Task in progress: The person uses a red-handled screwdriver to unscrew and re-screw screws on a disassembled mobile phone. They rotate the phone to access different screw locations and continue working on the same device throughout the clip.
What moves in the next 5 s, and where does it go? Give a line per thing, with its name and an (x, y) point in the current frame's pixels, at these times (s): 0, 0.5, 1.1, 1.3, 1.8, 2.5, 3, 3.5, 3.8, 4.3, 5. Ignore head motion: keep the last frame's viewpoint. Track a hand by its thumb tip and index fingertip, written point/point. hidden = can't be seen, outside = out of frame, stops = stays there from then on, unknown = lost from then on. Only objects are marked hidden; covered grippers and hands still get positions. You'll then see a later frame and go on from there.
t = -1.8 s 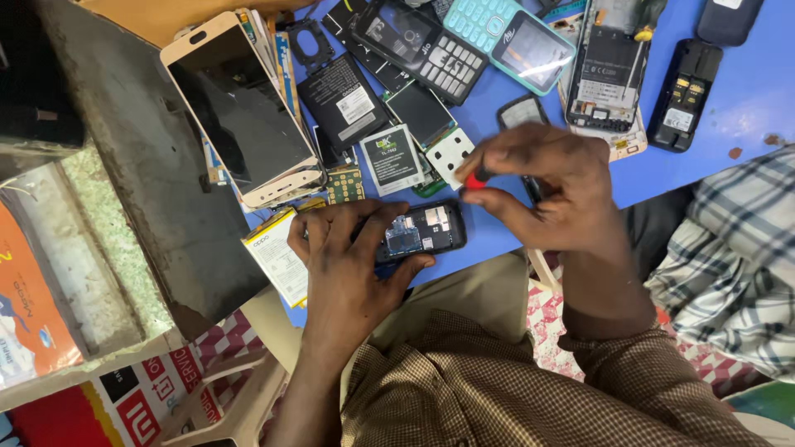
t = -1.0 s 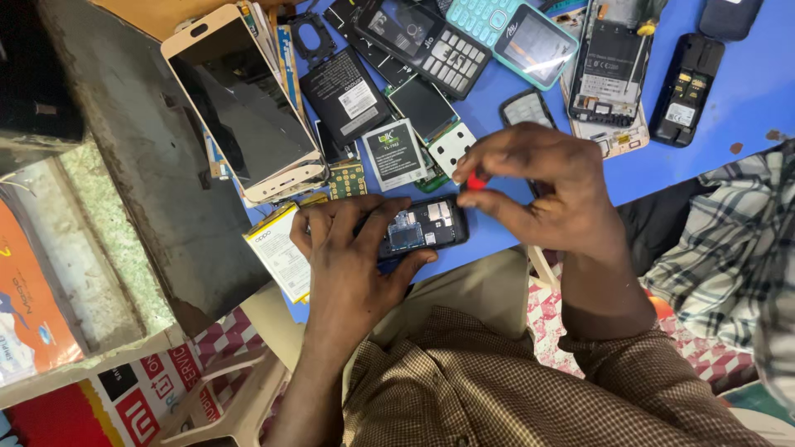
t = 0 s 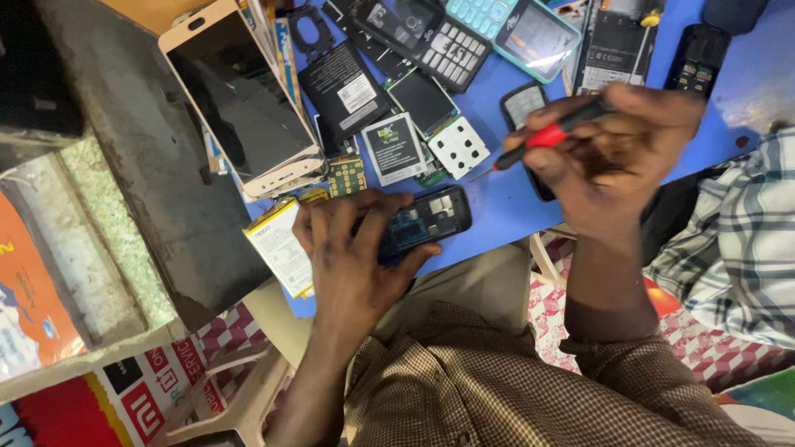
red and black screwdriver: (545, 137) (533, 180) (429, 247) (422, 252) (409, 269) (405, 270) (400, 270) (411, 254) (401, 261) (411, 258) (397, 270)
black keypad phone without back cover: (419, 221) (447, 222) (440, 221) (438, 221) (438, 218) (435, 221) (433, 220) (420, 221) (416, 220) (418, 223) (409, 226)
left hand: (441, 253)/(403, 195) (424, 271)/(388, 204) (422, 266)/(384, 211) (419, 268)/(384, 211) (412, 268)/(387, 211) stops
right hand: (533, 153)/(614, 100) (519, 201)/(603, 139) (430, 261)/(457, 223) (424, 262)/(447, 232) (410, 273)/(423, 264) (429, 262)/(422, 261) (434, 262)/(418, 262) (419, 256)/(431, 236) (413, 271)/(408, 244) (417, 265)/(432, 247) (398, 289)/(413, 265)

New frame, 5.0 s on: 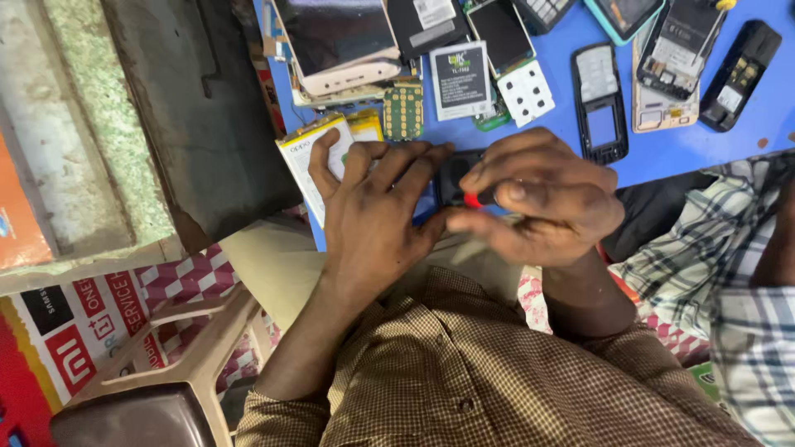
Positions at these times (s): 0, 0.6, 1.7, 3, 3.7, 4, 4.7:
red and black screwdriver: (475, 199) (473, 203) (498, 196) (600, 215) (610, 197) (601, 202) (524, 162)
black keypad phone without back cover: (465, 171) (493, 165) (497, 169) (500, 161) (500, 166) (485, 163) (493, 159)
left hand: (455, 218)/(444, 147) (461, 214)/(447, 146) (462, 213)/(448, 145) (470, 201)/(442, 143) (493, 205)/(485, 139) (453, 187)/(475, 158) (488, 171)/(477, 145)
right hand: (459, 226)/(510, 186) (481, 204)/(501, 183) (496, 212)/(545, 184) (592, 215)/(627, 220) (584, 189)/(600, 164) (576, 191)/(586, 165) (548, 185)/(541, 163)

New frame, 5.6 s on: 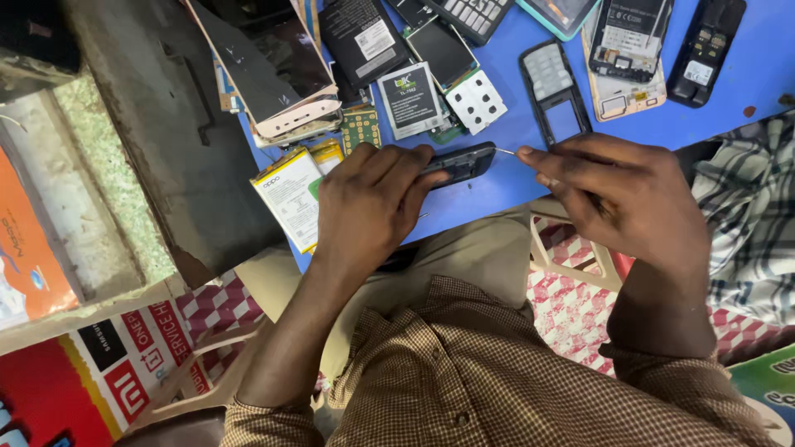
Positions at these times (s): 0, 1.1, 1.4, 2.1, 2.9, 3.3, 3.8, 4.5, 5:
red and black screwdriver: (508, 151) (488, 126) (498, 141) (485, 137) (480, 130) (479, 130) (472, 132) (475, 123) (471, 140)
black keypad phone without back cover: (445, 168) (442, 158) (441, 161) (436, 157) stops
left hand: (440, 175)/(427, 152) (434, 162)/(415, 144) (435, 168)/(416, 147) (433, 162)/(411, 148) (429, 161)/(407, 149) (429, 160)/(406, 146) stops
right hand: (562, 177)/(526, 154) (544, 176)/(502, 124) (548, 168)/(517, 150) (546, 169)/(506, 135) (534, 160)/(498, 132) (537, 163)/(498, 134) (525, 169)/(491, 128) (524, 146)/(506, 131) (520, 187)/(499, 137)

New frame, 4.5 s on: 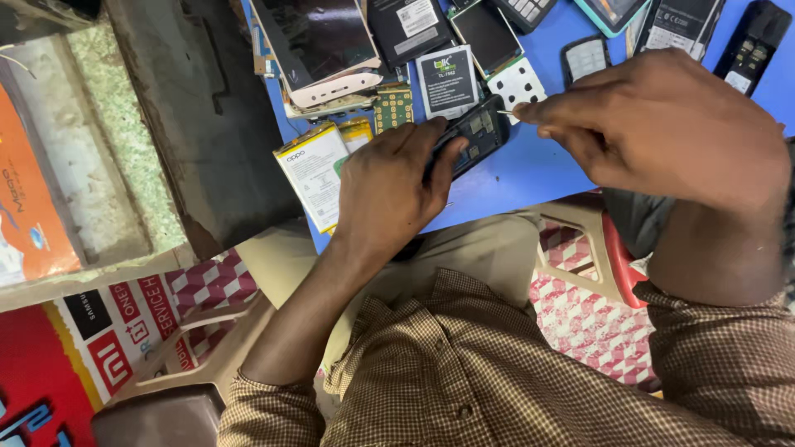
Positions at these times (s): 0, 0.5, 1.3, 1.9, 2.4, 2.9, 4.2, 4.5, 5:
red and black screwdriver: (508, 112) (507, 127) (534, 169) (530, 171) (536, 177) (536, 179) (467, 150) (459, 143) (514, 182)
left hand: (459, 145)/(439, 128) (458, 140)/(437, 125) (452, 143)/(449, 102) (455, 144)/(457, 106) (455, 147)/(456, 119) (450, 153)/(465, 121) (453, 152)/(459, 124) (449, 146)/(453, 114) (448, 149)/(451, 112)
right hand: (557, 139)/(539, 123) (553, 179)/(536, 127) (501, 145)/(496, 124) (499, 151)/(500, 125) (500, 160)/(501, 139) (501, 157)/(497, 135) (488, 175)/(482, 154) (482, 170)/(473, 145) (476, 168)/(472, 138)

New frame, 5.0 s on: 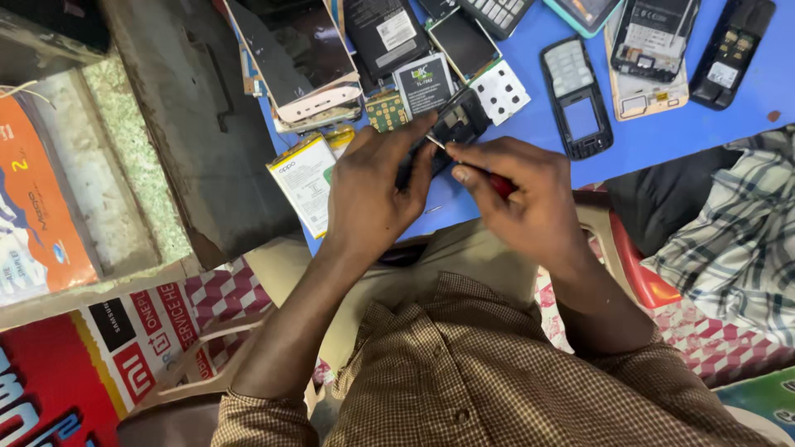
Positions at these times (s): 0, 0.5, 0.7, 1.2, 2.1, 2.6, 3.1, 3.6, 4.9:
red and black screwdriver: (496, 181) (490, 181) (498, 165) (499, 157) (549, 121) (513, 138) (448, 145) (439, 165) (445, 180)
black keypad phone without back cover: (443, 134) (440, 131) (441, 129) (442, 128) (485, 162) (449, 163) (421, 140) (389, 139) (378, 166)
left hand: (430, 151)/(430, 115) (426, 144)/(427, 110) (425, 142)/(426, 109) (430, 139)/(426, 106) (474, 204)/(457, 150) (466, 193)/(454, 121) (419, 140)/(405, 100) (421, 133)/(403, 121) (408, 167)/(374, 151)
right hand: (459, 168)/(451, 140) (452, 165)/(445, 141) (458, 163)/(451, 135) (461, 152)/(449, 130) (516, 138)/(530, 97) (510, 150)/(505, 99) (493, 187)/(463, 147) (496, 217)/(448, 175) (494, 246)/(460, 187)

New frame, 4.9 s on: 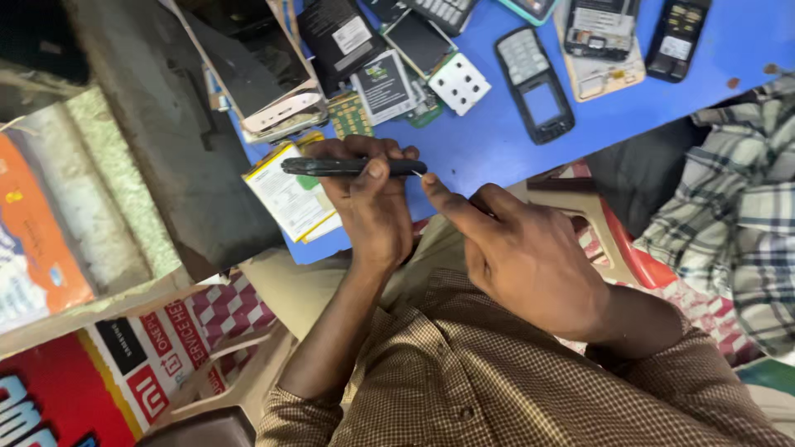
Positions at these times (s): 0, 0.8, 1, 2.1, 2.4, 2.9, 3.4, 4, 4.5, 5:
red and black screwdriver: (419, 174) (422, 173) (420, 178) (420, 173) (436, 177) (416, 179) (418, 182) (404, 193) (481, 202) (486, 184)
black keypad phone without back cover: (353, 166) (359, 186) (356, 189) (355, 187) (365, 188) (333, 173) (339, 179) (327, 170) (327, 162) (320, 171)
left hand: (381, 165)/(348, 152) (411, 181)/(358, 173) (411, 181)/(355, 173) (404, 180)/(355, 176) (435, 183)/(372, 172) (385, 179)/(330, 159) (395, 186)/(334, 162) (367, 188)/(333, 166) (353, 179)/(335, 158) (328, 197)/(327, 161)
right hand: (474, 235)/(433, 179) (466, 218)/(433, 176) (472, 216)/(432, 183) (455, 209)/(434, 179) (470, 205)/(447, 182) (451, 207)/(431, 174) (458, 203)/(425, 177) (441, 210)/(413, 188) (455, 200)/(435, 170) (449, 194)/(456, 160)

